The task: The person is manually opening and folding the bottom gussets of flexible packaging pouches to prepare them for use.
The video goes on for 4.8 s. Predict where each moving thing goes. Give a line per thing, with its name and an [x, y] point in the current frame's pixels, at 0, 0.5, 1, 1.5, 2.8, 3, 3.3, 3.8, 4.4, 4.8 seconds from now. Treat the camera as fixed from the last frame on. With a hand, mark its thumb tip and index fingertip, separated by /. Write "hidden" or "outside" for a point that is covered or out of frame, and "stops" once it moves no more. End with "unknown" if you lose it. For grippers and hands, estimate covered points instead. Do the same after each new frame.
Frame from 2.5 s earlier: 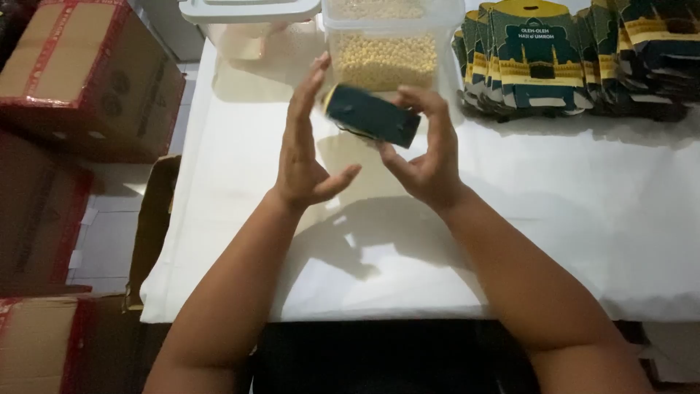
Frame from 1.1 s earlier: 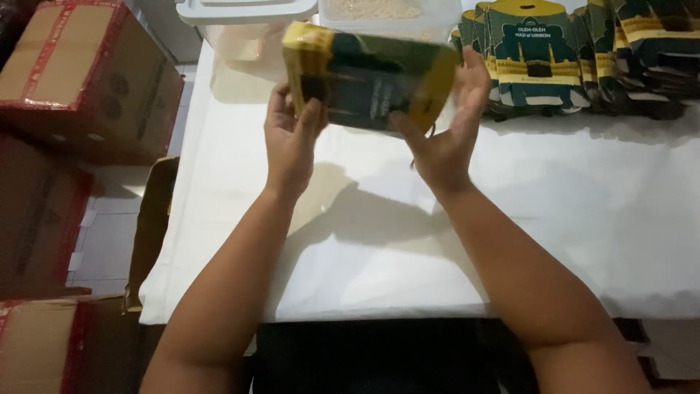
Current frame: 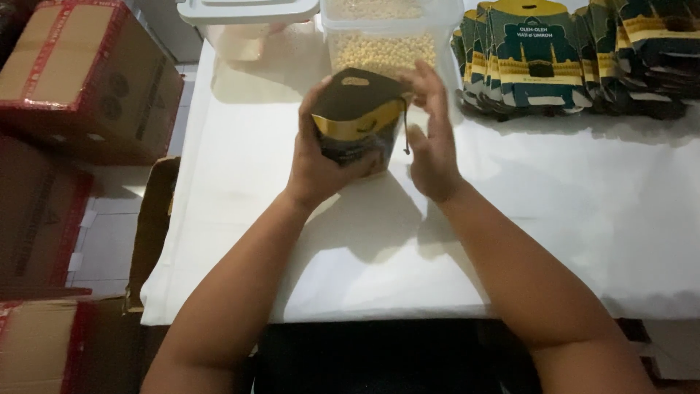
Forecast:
green and yellow printed pouch: [357, 124] [359, 120] [373, 136] [355, 133] [353, 131] [353, 131] [356, 135] [348, 135] [355, 139] [349, 127]
left hand: [379, 153]/[323, 78] [381, 155]/[331, 91] [388, 164]/[359, 103] [332, 127]/[332, 86] [318, 122]/[337, 103] [318, 120]/[313, 92] [322, 129]/[321, 123] [324, 120]/[303, 74] [325, 128]/[329, 80] [350, 170]/[341, 124]
right hand: [405, 126]/[416, 62] [437, 96]/[434, 94] [415, 155]/[389, 136] [386, 132]/[387, 110] [375, 140]/[386, 116] [373, 143]/[391, 111] [373, 141]/[394, 120] [322, 164]/[324, 116] [396, 122]/[393, 121] [358, 169]/[352, 149]

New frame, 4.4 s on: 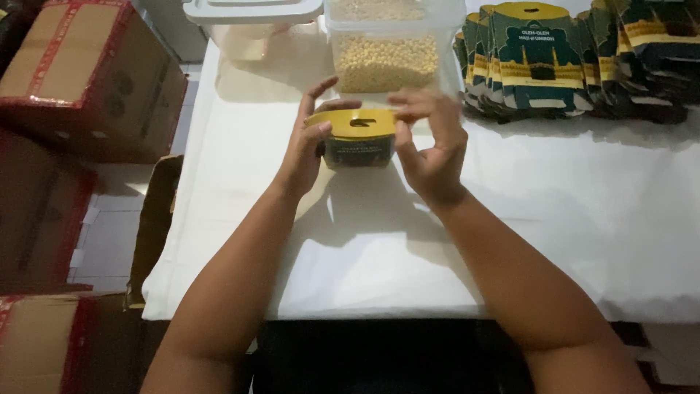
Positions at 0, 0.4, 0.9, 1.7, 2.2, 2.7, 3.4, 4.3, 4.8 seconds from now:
green and yellow printed pouch: [358, 138] [352, 127] [80, 153] hidden hidden hidden hidden hidden hidden
green and yellow printed pouch: [536, 58] [536, 58] [536, 58] [536, 58] [538, 58] [475, 68] [358, 88] [362, 100] [366, 103]
left hand: [328, 127]/[333, 80] [352, 169]/[343, 124] [94, 180]/[34, 171] [306, 108]/[292, 86] [389, 145]/[387, 131] [385, 129]/[386, 121] [337, 106]/[333, 100] [378, 148]/[320, 66] [339, 124]/[341, 116]
right hand: [398, 122]/[395, 120] [360, 169]/[354, 148] [359, 178]/[351, 144] [362, 161]/[364, 135] [495, 73]/[544, 57] [543, 30]/[554, 12] [392, 118]/[391, 83] [371, 131]/[365, 109] [376, 122]/[361, 106]

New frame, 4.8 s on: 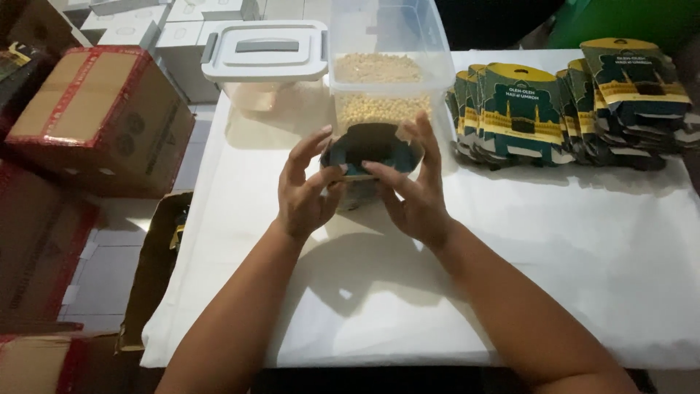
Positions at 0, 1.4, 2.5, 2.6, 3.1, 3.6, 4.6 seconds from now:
green and yellow printed pouch: [370, 162] [368, 165] [376, 148] [385, 144] [384, 158] [374, 153] [374, 160]
left hand: [344, 179]/[346, 172] [372, 199]/[375, 184] [350, 170]/[331, 133] [364, 182]/[346, 148] [376, 199]/[377, 186] [375, 193]/[367, 182] [354, 173]/[345, 153]
right hand: [378, 177]/[365, 164] [375, 188]/[384, 179] [402, 160]/[411, 143] [408, 147]/[413, 137] [376, 192]/[378, 182] [376, 190]/[374, 184] [406, 170]/[401, 157]

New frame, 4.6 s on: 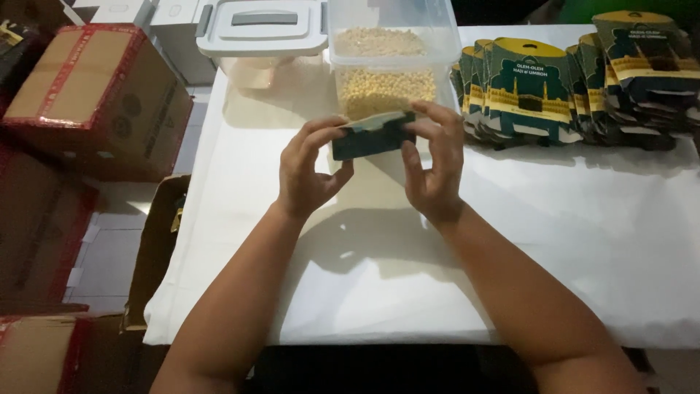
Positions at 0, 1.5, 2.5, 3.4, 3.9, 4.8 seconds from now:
green and yellow printed pouch: [374, 136] [362, 141] [357, 147] [361, 126] [360, 142] [371, 154]
left hand: [353, 151]/[344, 129] [370, 158]/[364, 140] [374, 165]/[363, 156] [348, 144]/[327, 109] [368, 201]/[333, 114] [386, 186]/[361, 148]
right hand: [408, 147]/[403, 134] [383, 153]/[373, 136] [367, 160]/[368, 146] [393, 148]/[394, 119] [359, 197]/[375, 152] [381, 163]/[384, 132]

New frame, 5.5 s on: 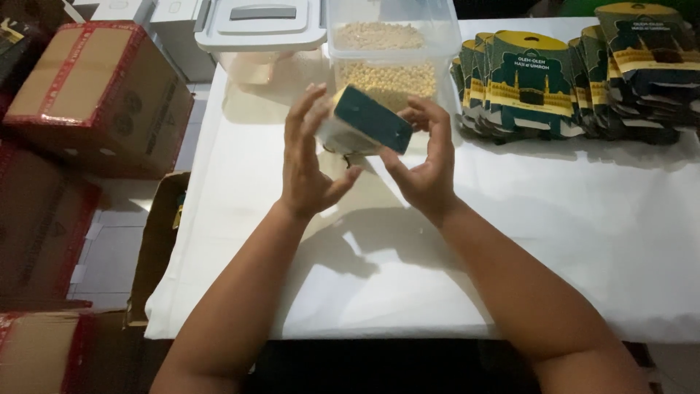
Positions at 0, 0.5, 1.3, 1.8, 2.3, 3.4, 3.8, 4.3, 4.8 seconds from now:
green and yellow printed pouch: [366, 123] [368, 150] [358, 97] [365, 95] [366, 130] [372, 156] [362, 148] stops
left hand: [364, 166]/[332, 102] [371, 191]/[351, 129] [313, 117]/[301, 92] [331, 123]/[312, 97] [363, 149]/[327, 97] [381, 185]/[351, 103] [337, 148]/[339, 102] [320, 141]/[340, 117] [332, 147]/[334, 137]
right hand: [379, 151]/[412, 101] [371, 180]/[386, 124] [388, 127]/[443, 91] [406, 123]/[439, 89] [401, 124]/[420, 103] [414, 173]/[398, 140] [386, 159]/[378, 144] [372, 158]/[381, 136] [371, 154]/[386, 121]

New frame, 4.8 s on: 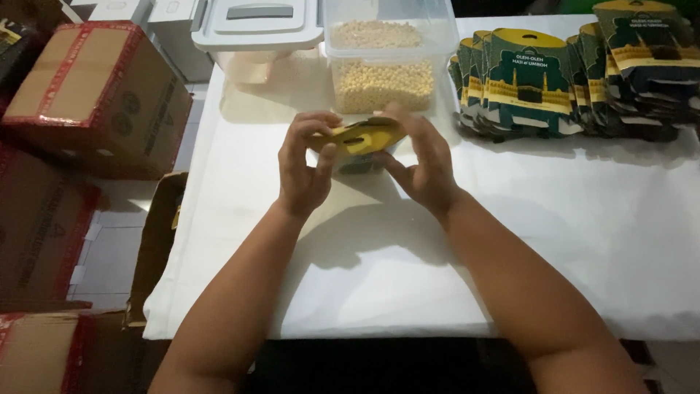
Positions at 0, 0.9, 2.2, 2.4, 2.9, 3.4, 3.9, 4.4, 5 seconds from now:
green and yellow printed pouch: [359, 143] [347, 147] [63, 197] [166, 224] hidden hidden hidden hidden hidden
green and yellow printed pouch: [529, 82] [529, 82] [529, 82] [529, 82] [529, 82] [535, 74] [494, 33] [351, 116] [369, 122]
left hand: [330, 145]/[331, 135] [320, 134]/[320, 103] [82, 210]/[58, 222] [86, 194]/[57, 203] [374, 166]/[367, 137] [385, 174]/[384, 156] [336, 118]/[365, 125] [334, 124]/[334, 119] [372, 187]/[339, 108]
right hand: [369, 153]/[383, 119] [357, 160]/[352, 127] [343, 210]/[330, 177] [344, 211]/[332, 178] [390, 139]/[396, 141] [509, 81]/[542, 64] [446, 77]/[453, 75] [394, 139]/[406, 104] [373, 170]/[368, 115]

